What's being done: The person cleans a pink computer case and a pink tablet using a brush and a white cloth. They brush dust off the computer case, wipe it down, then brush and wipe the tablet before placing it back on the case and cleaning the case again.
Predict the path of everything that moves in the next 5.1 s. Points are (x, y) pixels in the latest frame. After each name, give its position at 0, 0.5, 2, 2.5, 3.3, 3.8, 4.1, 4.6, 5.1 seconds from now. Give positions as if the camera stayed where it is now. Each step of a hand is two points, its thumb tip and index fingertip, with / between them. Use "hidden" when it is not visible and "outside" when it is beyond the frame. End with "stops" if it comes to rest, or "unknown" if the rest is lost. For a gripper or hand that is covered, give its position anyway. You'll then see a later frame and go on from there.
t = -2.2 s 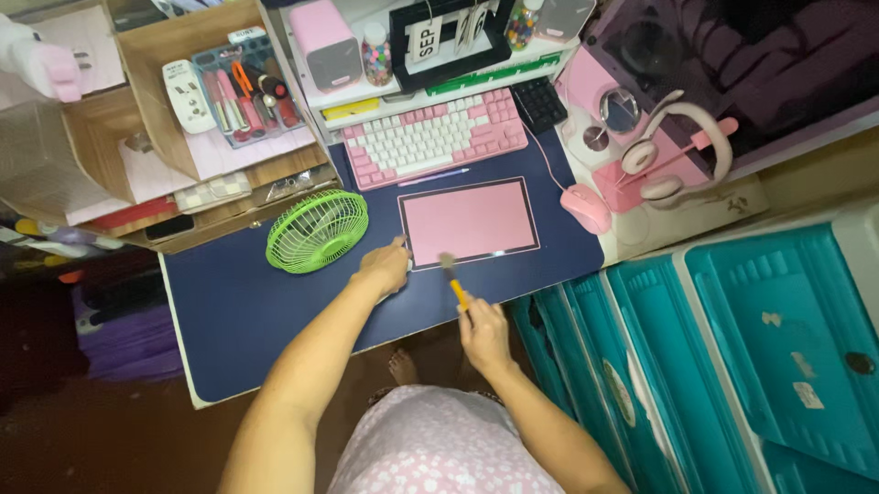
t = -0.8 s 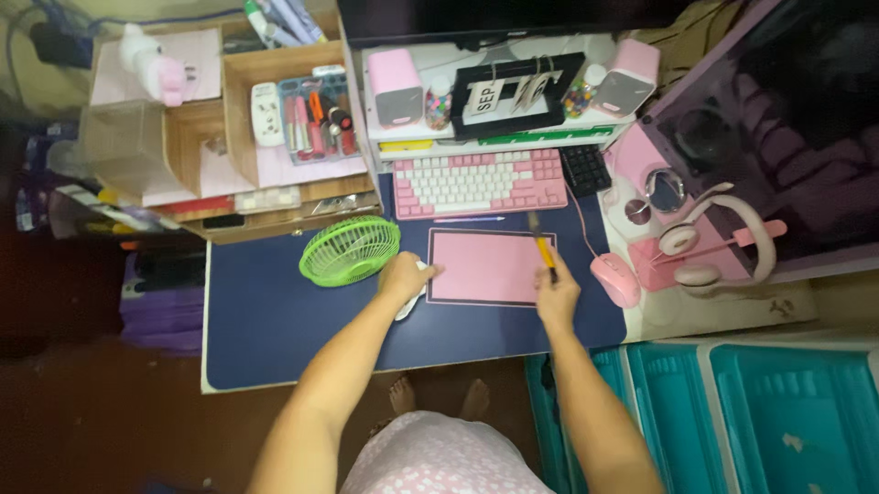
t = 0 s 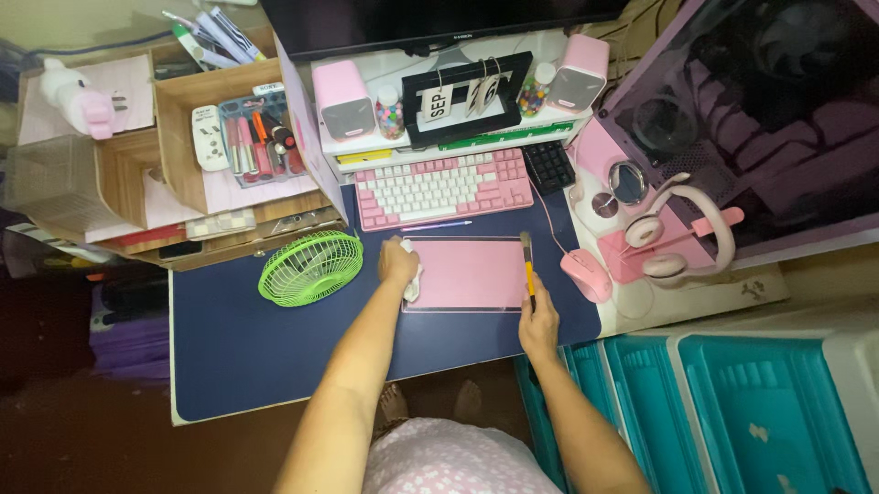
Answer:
pink rectangular mesh dust filter: (464, 274) (468, 272) (491, 237) (472, 286) (460, 279) stops
yellow-handled paintbrush: (529, 272) (526, 274) (590, 236) (551, 285) (499, 323) (507, 294) (438, 321) (445, 271) (423, 273)
white cloth: (412, 273) (412, 259) (418, 261) (406, 337) (396, 324) stops
left hand: (413, 253)/(407, 245) (409, 247)/(405, 227) (421, 258)/(422, 250) (415, 319)/(408, 306) (397, 305)/(398, 300) stops
right hand: (526, 295)/(535, 272) (523, 294)/(530, 275) (583, 255)/(593, 236) (550, 300)/(558, 281) (520, 325)/(514, 308) (509, 311)/(510, 294) (460, 323)/(455, 309) (453, 296)/(450, 283) (438, 288)/(431, 270)

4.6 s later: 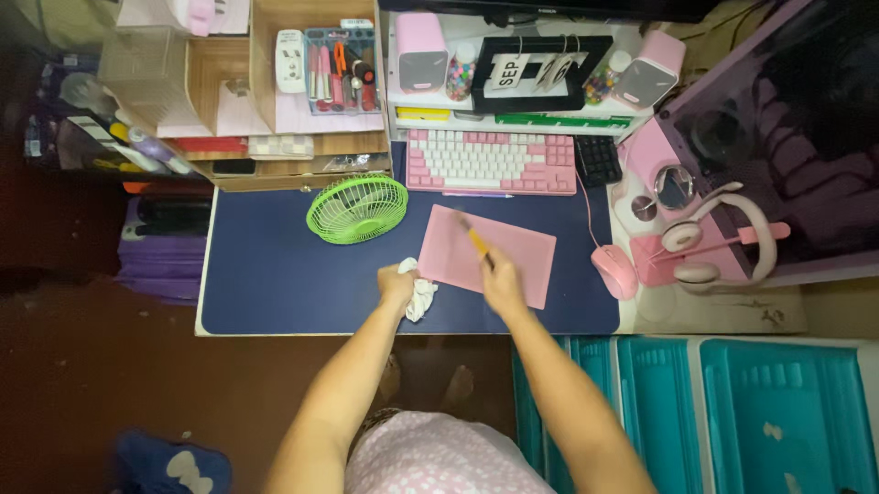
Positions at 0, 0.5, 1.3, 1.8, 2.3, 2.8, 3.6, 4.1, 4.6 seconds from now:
pink rectangular mesh dust filter: (486, 257) (486, 252) (484, 255) (489, 248) (492, 252) (487, 242) (476, 242) (480, 245) (485, 252)
yellow-handled paintbrush: (477, 240) (456, 236) (491, 262) (485, 291) (472, 292) (525, 288) (562, 260) stops
white cloth: (419, 292) (415, 288) (410, 287) (417, 284) (419, 286) (420, 285) (418, 296) (456, 283) (451, 247)
right hand: (478, 267)/(477, 256) (465, 256)/(461, 239) (502, 280)/(497, 261) (494, 312)/(492, 313) (481, 314)/(481, 297) (511, 306)/(510, 312) (478, 284)/(502, 266) (482, 275)/(482, 274) (445, 263)/(454, 238)

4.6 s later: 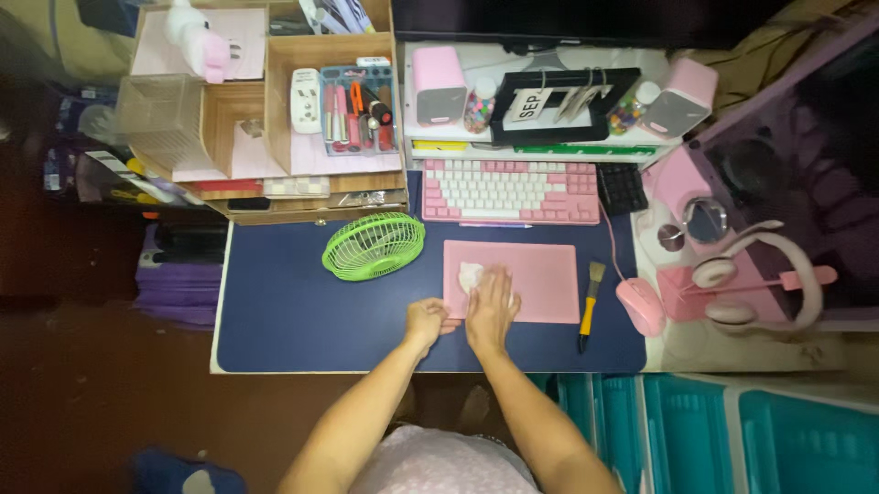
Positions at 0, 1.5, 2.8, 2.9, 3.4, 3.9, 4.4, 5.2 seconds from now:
pink rectangular mesh dust filter: (511, 281) (508, 278) (512, 283) (510, 280) (508, 282) (505, 275) (494, 280) (489, 296)
white cloth: (477, 280) (546, 259) (486, 294) (483, 294) (588, 320) (490, 328) (453, 311) (460, 266)
left hand: (447, 308)/(449, 305) (441, 303)/(443, 295) (448, 300)/(450, 296) (446, 299)/(450, 292) (429, 304)/(435, 298) (485, 298)/(493, 269) (452, 315)/(464, 311) (439, 318)/(451, 306)
right hand: (471, 296)/(480, 271) (542, 259)/(562, 240) (489, 305)/(496, 277) (485, 310)/(489, 282) (588, 289)/(581, 277) (494, 348)/(496, 311) (461, 314)/(455, 295) (469, 288)/(462, 267)

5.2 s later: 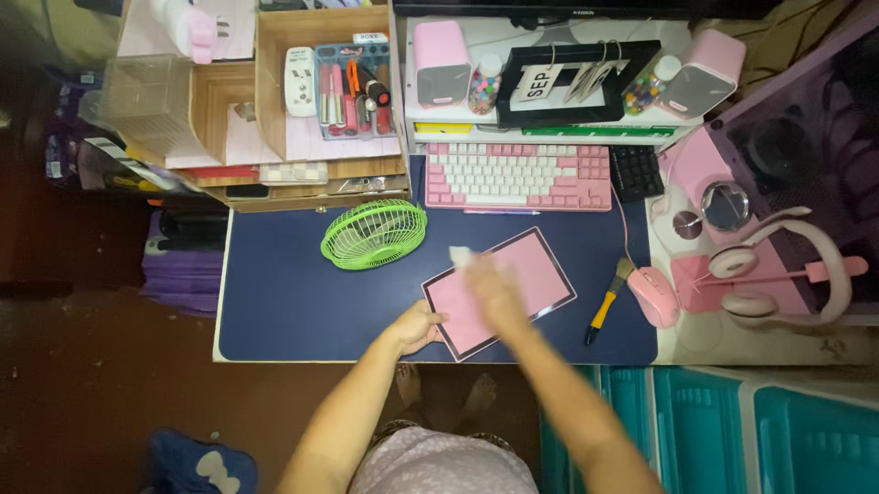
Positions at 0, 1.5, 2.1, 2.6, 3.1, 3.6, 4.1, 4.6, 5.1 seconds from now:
pink rectangular mesh dust filter: (499, 294) (500, 295) (498, 296) (503, 292) (511, 279) (514, 281) (513, 272) (536, 248) (537, 301)
white cloth: (468, 263) (453, 276) (526, 264) (496, 261) (491, 287) (467, 303) (449, 328) (605, 292) (648, 339)
left hand: (448, 316)/(459, 304) (449, 318)/(457, 303) (446, 316)/(455, 299) (451, 309)/(461, 296) (442, 291)/(454, 281) (449, 291)/(455, 279) (449, 280)/(453, 267) (439, 240)/(448, 229) (432, 266)/(441, 245)
right hand: (478, 285)/(470, 264) (458, 296)/(446, 276) (526, 268)/(523, 255) (490, 270)/(488, 254) (504, 287)/(494, 296) (478, 308)/(473, 293) (451, 345)/(442, 328) (649, 250)/(594, 260) (634, 281)/(629, 265)

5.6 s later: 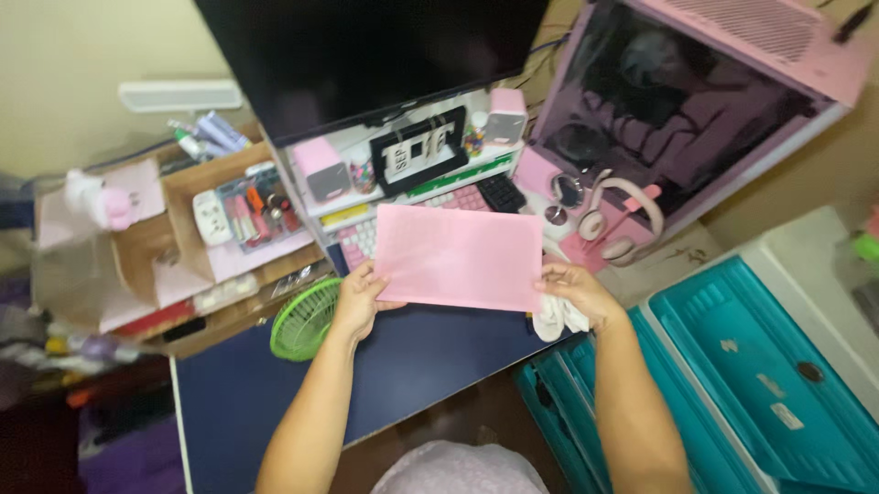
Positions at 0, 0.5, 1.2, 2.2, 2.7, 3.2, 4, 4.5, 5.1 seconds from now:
pink rectangular mesh dust filter: (459, 257) (605, 123) outside outside (733, 2) outside outside stops
white cloth: (556, 316) (692, 226) (828, 73) (793, 85) (805, 103) (830, 91) (839, 94) (841, 127) (849, 138)
left hand: (389, 276)/(393, 263) (499, 126)/(497, 110) outside outside outside outside outside outside outside
right hand: (536, 283)/(534, 278) (698, 181)/(710, 164) (858, 29)/outside (810, 46)/(825, 33) (813, 66)/(822, 50) (826, 57)/(835, 42) (831, 55)/(826, 40) (826, 85)/(812, 69) (817, 94)/(812, 59)

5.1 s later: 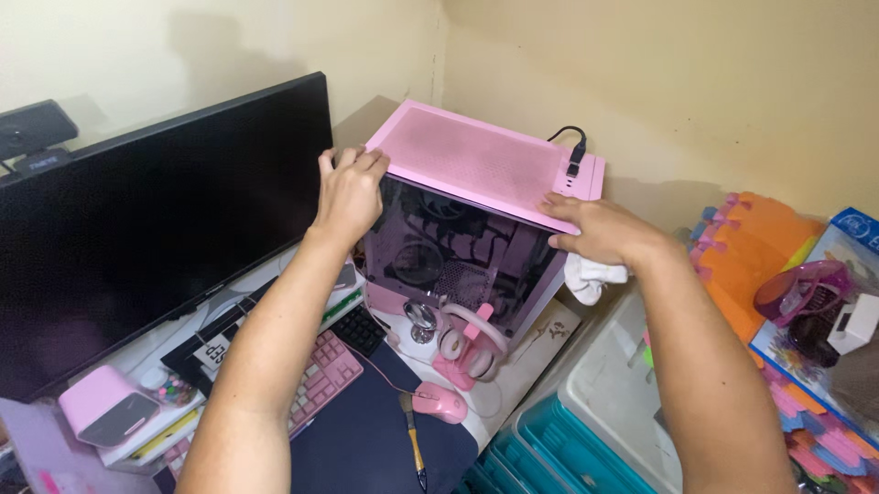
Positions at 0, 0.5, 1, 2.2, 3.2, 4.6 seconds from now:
white cloth: (591, 276) (569, 217) (601, 221) (605, 137) (548, 136) (416, 175)
left hand: (371, 177)/(385, 158) (379, 172)/(382, 164) (437, 167)/(428, 148) (554, 152)/(555, 137) (540, 183)/(534, 161) (321, 136)/(325, 117)
right hand: (554, 243)/(543, 207) (563, 174)/(553, 165) (572, 185)/(556, 177) (629, 93)/(636, 84) (558, 127)/(562, 111) (416, 175)/(388, 160)

